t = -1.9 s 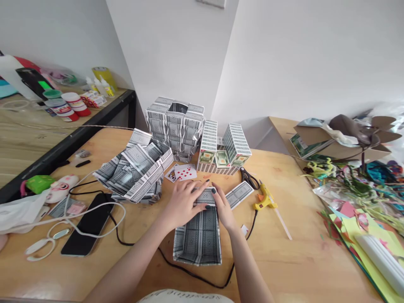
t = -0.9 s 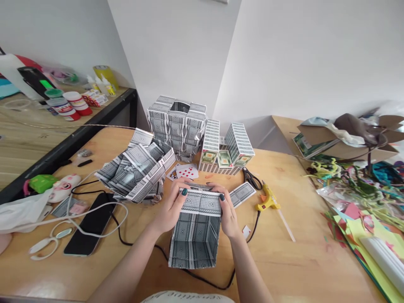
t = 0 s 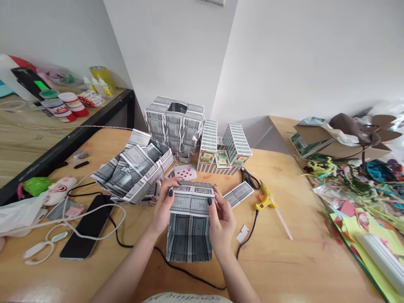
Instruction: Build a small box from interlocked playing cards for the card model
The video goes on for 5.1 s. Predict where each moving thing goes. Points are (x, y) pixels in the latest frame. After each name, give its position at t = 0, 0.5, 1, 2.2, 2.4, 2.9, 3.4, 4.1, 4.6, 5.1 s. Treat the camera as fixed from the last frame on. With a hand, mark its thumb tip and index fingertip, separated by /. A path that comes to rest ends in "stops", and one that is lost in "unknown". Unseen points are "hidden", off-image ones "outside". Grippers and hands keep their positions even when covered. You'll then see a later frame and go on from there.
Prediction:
small open playing-card box: (190, 223) (194, 220) (193, 221) (188, 219) (191, 218) (195, 212) (196, 212) (196, 211) (198, 212) (199, 196)
strip of joined playing cards: (238, 194) (238, 194) (238, 194) (238, 194) (238, 194) (238, 194) (238, 194) (230, 198) (250, 192) (239, 192)
left hand: (172, 192)/(178, 188) (176, 193)/(182, 192) (179, 186)/(188, 185) (180, 181)/(183, 179) (180, 182)/(185, 176) (183, 188)/(187, 179) (178, 198)/(173, 179) (178, 241)/(180, 243) (177, 212)/(177, 216) (196, 230)/(180, 197)
right hand: (212, 204)/(212, 196) (215, 197)/(212, 186) (217, 193)/(211, 182) (209, 192)/(206, 180) (210, 191)/(207, 179) (216, 191)/(213, 180) (228, 205)/(221, 187) (227, 202)/(220, 199) (260, 181)/(261, 182) (245, 186)/(253, 180)

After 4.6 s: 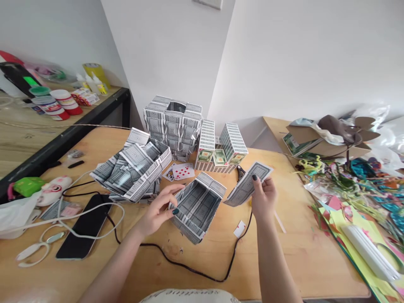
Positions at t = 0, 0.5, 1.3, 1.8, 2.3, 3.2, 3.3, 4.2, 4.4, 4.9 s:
small open playing-card box: (198, 208) (198, 193) (194, 188) (197, 189) (204, 188) stops
strip of joined playing cards: (248, 184) (239, 182) (209, 181) (214, 187) (213, 202) (199, 214) (199, 214) (197, 198) (196, 198) (200, 200)
left hand: (178, 208)/(177, 212) (196, 226)/(180, 194) (195, 206)/(195, 210) (191, 215)/(195, 203) (196, 215)/(195, 199) (188, 209)/(190, 211) (188, 210)/(190, 213) (190, 210)/(195, 205) (192, 213)/(193, 207) (191, 210)/(197, 204)
right hand: (256, 178)/(256, 178) (242, 182)/(249, 177) (211, 182)/(213, 174) (210, 206)/(209, 190) (207, 205)/(205, 204) (213, 210)/(203, 212) (214, 211)/(203, 212) (200, 207)/(196, 207) stops

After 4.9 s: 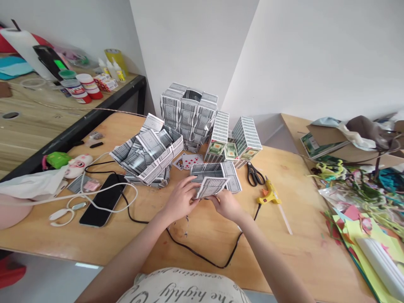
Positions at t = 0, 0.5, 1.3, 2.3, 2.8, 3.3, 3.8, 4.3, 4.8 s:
small open playing-card box: (215, 178) (216, 179) (216, 179) (216, 178) (220, 181) (219, 190) (221, 195) (207, 190) (193, 193)
strip of joined playing cards: (211, 187) (209, 184) (208, 181) (202, 176) (196, 179) (201, 198) (210, 205) (214, 210) (216, 193)
left hand: (198, 198)/(204, 193) (199, 199)/(205, 192) (202, 200)/(205, 194) (197, 196)/(199, 185) (206, 213)/(202, 187) (181, 189)/(192, 183) (211, 185)/(217, 185) (201, 204)/(199, 212) (210, 212)/(206, 218)
right hand: (209, 196)/(205, 198) (209, 195)/(207, 197) (208, 195)/(206, 196) (206, 184)/(206, 171) (196, 190)/(205, 177) (206, 216)/(207, 192) (219, 220)/(217, 197) (232, 206)/(224, 200) (228, 194)/(220, 182)

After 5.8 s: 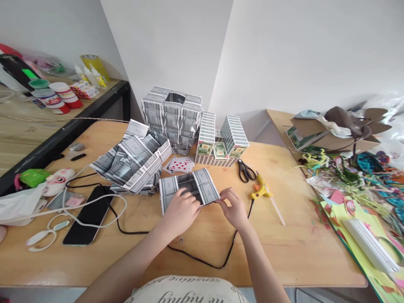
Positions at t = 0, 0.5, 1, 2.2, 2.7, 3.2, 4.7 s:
left hand: (200, 208)/(198, 211) (204, 207)/(200, 210) (212, 199)/(215, 191) (207, 203)/(218, 193) (209, 207)/(217, 194) (208, 203)/(213, 192) (200, 192)/(197, 170)
right hand: (219, 199)/(220, 202) (216, 202)/(219, 206) (216, 201)/(218, 204) (215, 210)/(212, 201) (218, 205)/(213, 202) (216, 200)/(214, 191) (214, 176)/(213, 165)

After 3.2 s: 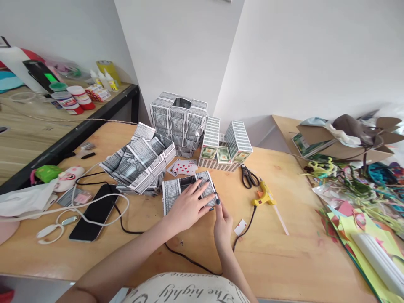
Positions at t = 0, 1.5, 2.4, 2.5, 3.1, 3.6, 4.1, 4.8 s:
small open playing-card box: (189, 194) (191, 195) (189, 200) (189, 200) (191, 207) (191, 207) (195, 205) (193, 203)
strip of joined playing cards: (208, 189) (208, 190) (207, 193) (208, 192) (209, 202) (209, 201) (212, 198) (209, 197)
left hand: (210, 208)/(215, 196) (202, 196)/(200, 174) (190, 182)/(192, 180) (191, 182)/(194, 182) (189, 185)/(190, 189) (191, 186)/(191, 188) (198, 182)/(206, 181) (180, 197)/(168, 177)
right hand: (218, 204)/(217, 196) (217, 181)/(216, 170) (200, 188)/(198, 176) (201, 189)/(197, 177) (201, 189)/(197, 182) (198, 187)/(198, 176) (218, 216)/(219, 189) (204, 206)/(215, 188)

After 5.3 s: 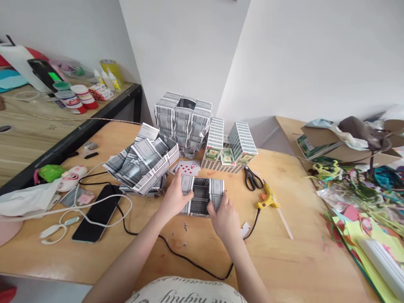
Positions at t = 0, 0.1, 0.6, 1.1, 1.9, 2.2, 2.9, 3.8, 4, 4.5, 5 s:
small open playing-card box: (201, 196) (201, 196) (200, 197) (200, 197) (201, 203) (202, 202) stops
strip of joined playing cards: (216, 194) (217, 194) (217, 196) (218, 196) (219, 206) (220, 204) stops
ten of diamonds playing card: (189, 168) (189, 168) (189, 168) (189, 168) (184, 171) (185, 169) (204, 185) (197, 191) (195, 187) (198, 181) (205, 191)
black scissors: (252, 178) (252, 178) (252, 178) (252, 178) (252, 178) (252, 178) (252, 178) (253, 193) (253, 197) (256, 216) (228, 193)
left hand: (191, 190)/(181, 168) (191, 190)/(182, 169) (189, 194)/(185, 173) (189, 194)/(183, 173) (189, 199)/(179, 178) (190, 198)/(178, 176) (203, 187)/(200, 195) (193, 188)/(192, 194) (192, 183)/(189, 191) (196, 179)/(198, 175) (197, 180)/(199, 181)
right hand: (212, 202)/(222, 190) (212, 202)/(224, 190) (209, 199)/(206, 184) (209, 199)/(208, 184) (190, 179)/(186, 165) (189, 171)/(192, 169) (228, 181)/(221, 190) unknown

